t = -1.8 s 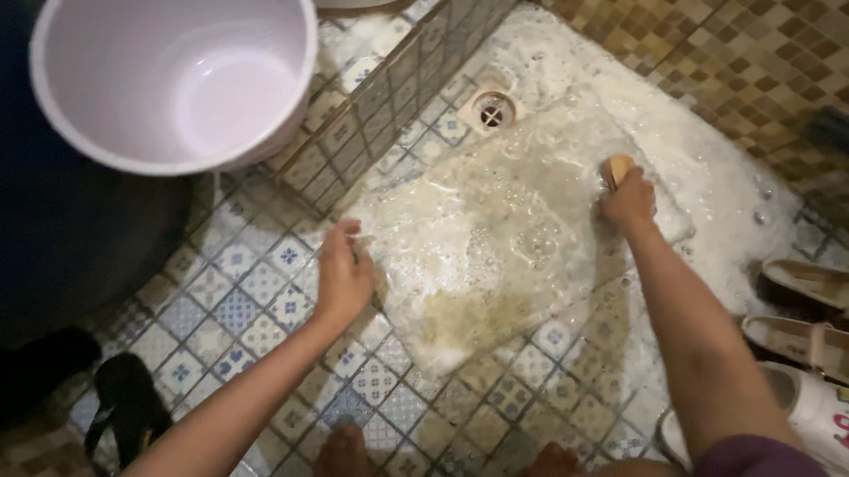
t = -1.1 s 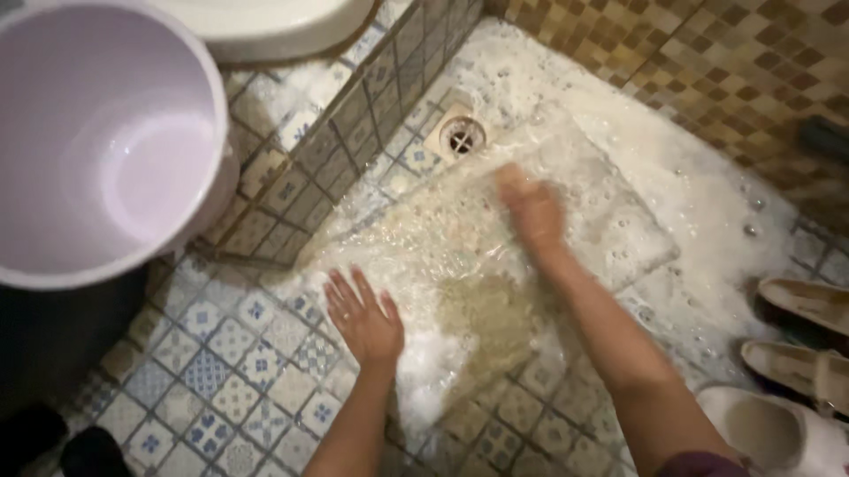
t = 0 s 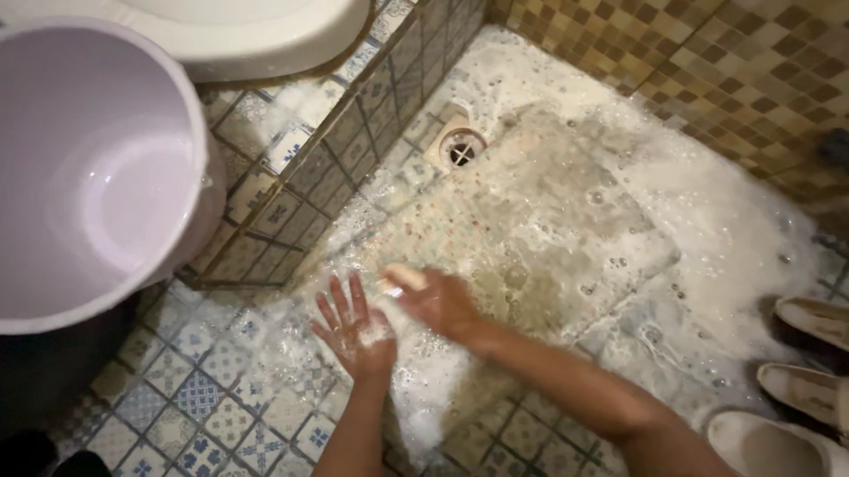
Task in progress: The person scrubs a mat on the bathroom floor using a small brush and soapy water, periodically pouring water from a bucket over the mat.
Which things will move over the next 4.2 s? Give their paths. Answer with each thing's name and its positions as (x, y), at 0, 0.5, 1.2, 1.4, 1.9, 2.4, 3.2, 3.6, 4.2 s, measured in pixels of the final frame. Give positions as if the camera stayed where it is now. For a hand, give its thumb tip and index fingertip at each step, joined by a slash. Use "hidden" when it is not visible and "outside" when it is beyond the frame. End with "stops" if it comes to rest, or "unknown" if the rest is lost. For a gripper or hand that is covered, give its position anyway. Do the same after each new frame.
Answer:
small wooden scrub brush: (407, 281) (448, 284) (455, 347) (539, 289) (486, 339) (504, 221) (511, 151) (454, 183) (430, 223)
left hand: (376, 312)/(354, 276) (393, 302)/(383, 271) (431, 330)/(441, 289) (436, 327)/(443, 290) (470, 291)/(462, 254) (473, 290)/(472, 248) (479, 287)/(474, 240) (480, 287)/(474, 241) (329, 332)/(331, 291)
right hand: (403, 296)/(400, 265) (453, 297)/(461, 288) (464, 355)/(456, 334) (527, 305)/(529, 299) (490, 338)/(484, 318) (505, 227)/(518, 206) (513, 158)/(526, 150) (464, 192)/(465, 163) (423, 234)/(441, 233)

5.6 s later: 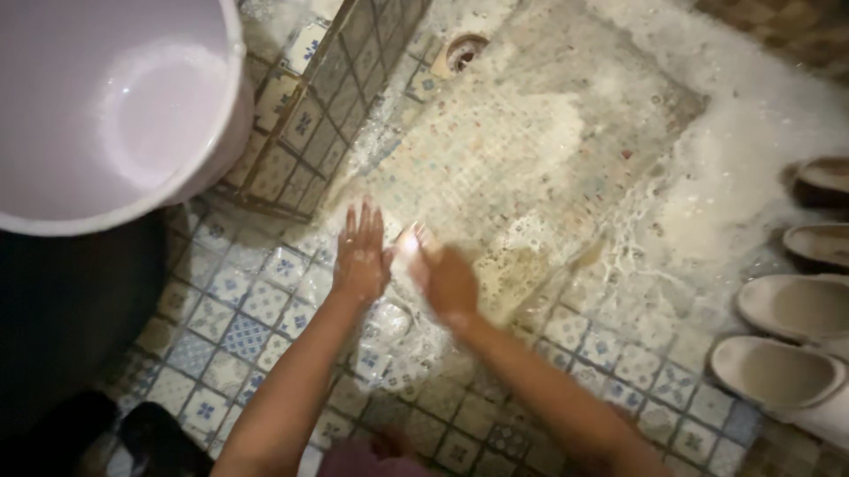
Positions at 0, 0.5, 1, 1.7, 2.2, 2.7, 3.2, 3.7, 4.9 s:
speckled cream woven mat: (511, 159) (511, 159) (511, 159) (511, 159) (517, 173) (523, 241) (459, 204) (512, 156) (508, 212)
small wooden scrub brush: (417, 246) (567, 192) (626, 170) (681, 171) (621, 185) (498, 123) (598, 85) (673, 157) (615, 91)
left hand: (389, 247)/(376, 205) (440, 239)/(457, 204) (482, 247)/(482, 200) (451, 236)/(439, 185) (418, 192)/(409, 171) (474, 271)/(480, 274) (393, 193)/(422, 165) (465, 282)/(513, 266) (444, 289)/(426, 184)
right hand: (420, 265)/(427, 233) (545, 214)/(571, 195) (599, 186)/(605, 169) (654, 174)/(678, 173) (605, 197)/(636, 183) (505, 137)/(530, 114) (572, 90)/(577, 78) (641, 155)/(668, 130) (586, 100)/(605, 87)

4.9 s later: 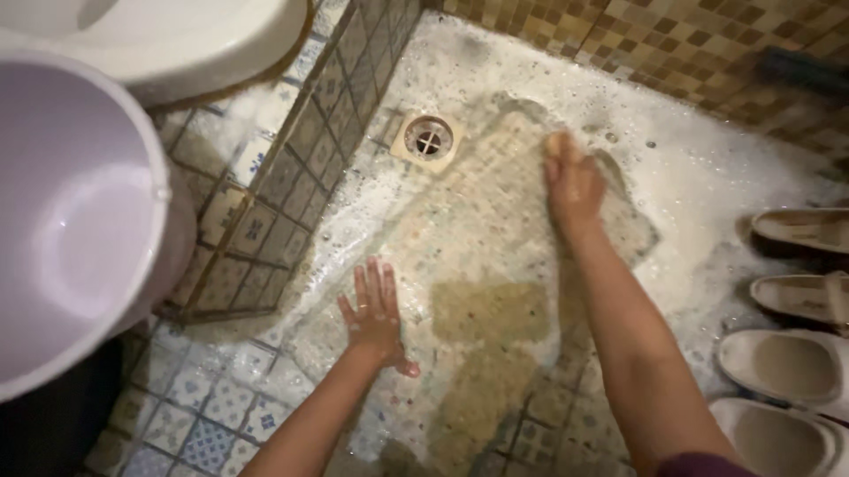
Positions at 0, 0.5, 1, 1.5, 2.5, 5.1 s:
small wooden scrub brush: (558, 155) (472, 159) (423, 189) (393, 248) (547, 205) (463, 270)
left hand: (418, 375)/(386, 265) (410, 367)/(405, 253) (411, 364)/(408, 251) (409, 367)/(403, 261) (417, 378)/(407, 265) (450, 367)/(391, 275)
right hand: (532, 165)/(548, 151) (471, 169)/(478, 169) (432, 190)/(429, 179) (400, 256)/(405, 229) (535, 203)/(546, 188) (467, 287)/(469, 260)

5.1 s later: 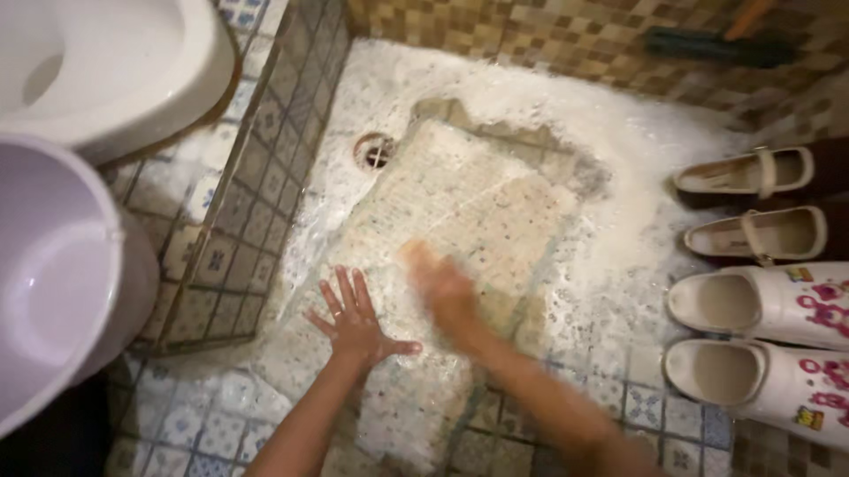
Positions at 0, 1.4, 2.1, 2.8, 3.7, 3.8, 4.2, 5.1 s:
speckled cream woven mat: (424, 285) (418, 256) (425, 266) (442, 255) (427, 244) (426, 232) (387, 216) (461, 274)
small wooden scrub brush: (421, 261) (277, 343) (330, 344) (411, 316) (454, 305) (405, 375) (406, 284) (444, 309)
left hand: (418, 350)/(351, 274) (281, 368)/(274, 367) (273, 381)/(272, 375) (309, 357)/(301, 357) (363, 364)/(360, 375) (370, 377)/(368, 380) (371, 346)/(366, 345) (359, 336)/(350, 326)
right hand: (426, 276)/(424, 250) (290, 347)/(302, 324) (331, 347)/(343, 314) (422, 335)/(419, 321) (452, 314)/(458, 290) (410, 375)/(408, 349) (400, 306)/(402, 278) (444, 304)/(447, 299)

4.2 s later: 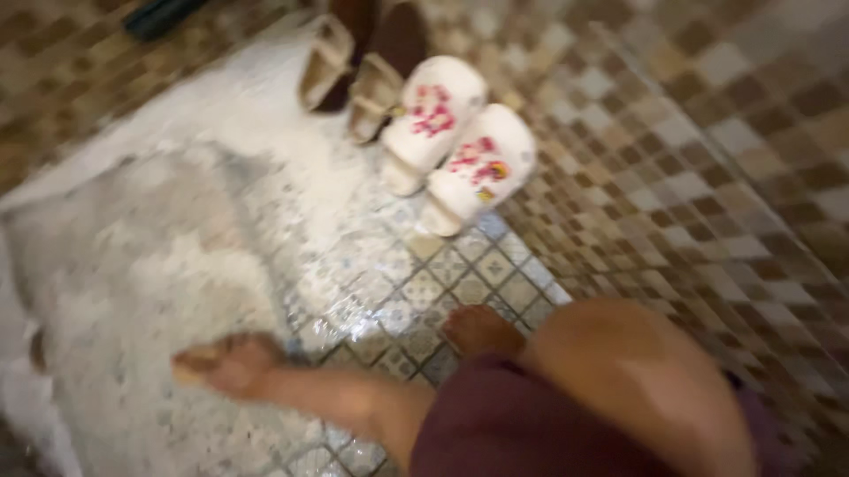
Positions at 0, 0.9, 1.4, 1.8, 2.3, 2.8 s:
speckled cream woven mat: (153, 318) (279, 284) (273, 275) (193, 300) (198, 299) (187, 305)
small wooden scrub brush: (199, 363) (258, 340) (305, 158) (142, 320) (171, 388) (165, 235)
left hand: (262, 412)/(261, 414) (246, 416)/(237, 415) (248, 418)/(245, 428) (207, 451)/(197, 467) (213, 436)/(191, 464) (205, 454)/(203, 467)
right hand: (213, 382)/(191, 362) (251, 339)/(255, 330) (289, 173)/(299, 153) (141, 315)/(180, 303) (171, 389)/(174, 354) (171, 253)/(139, 223)

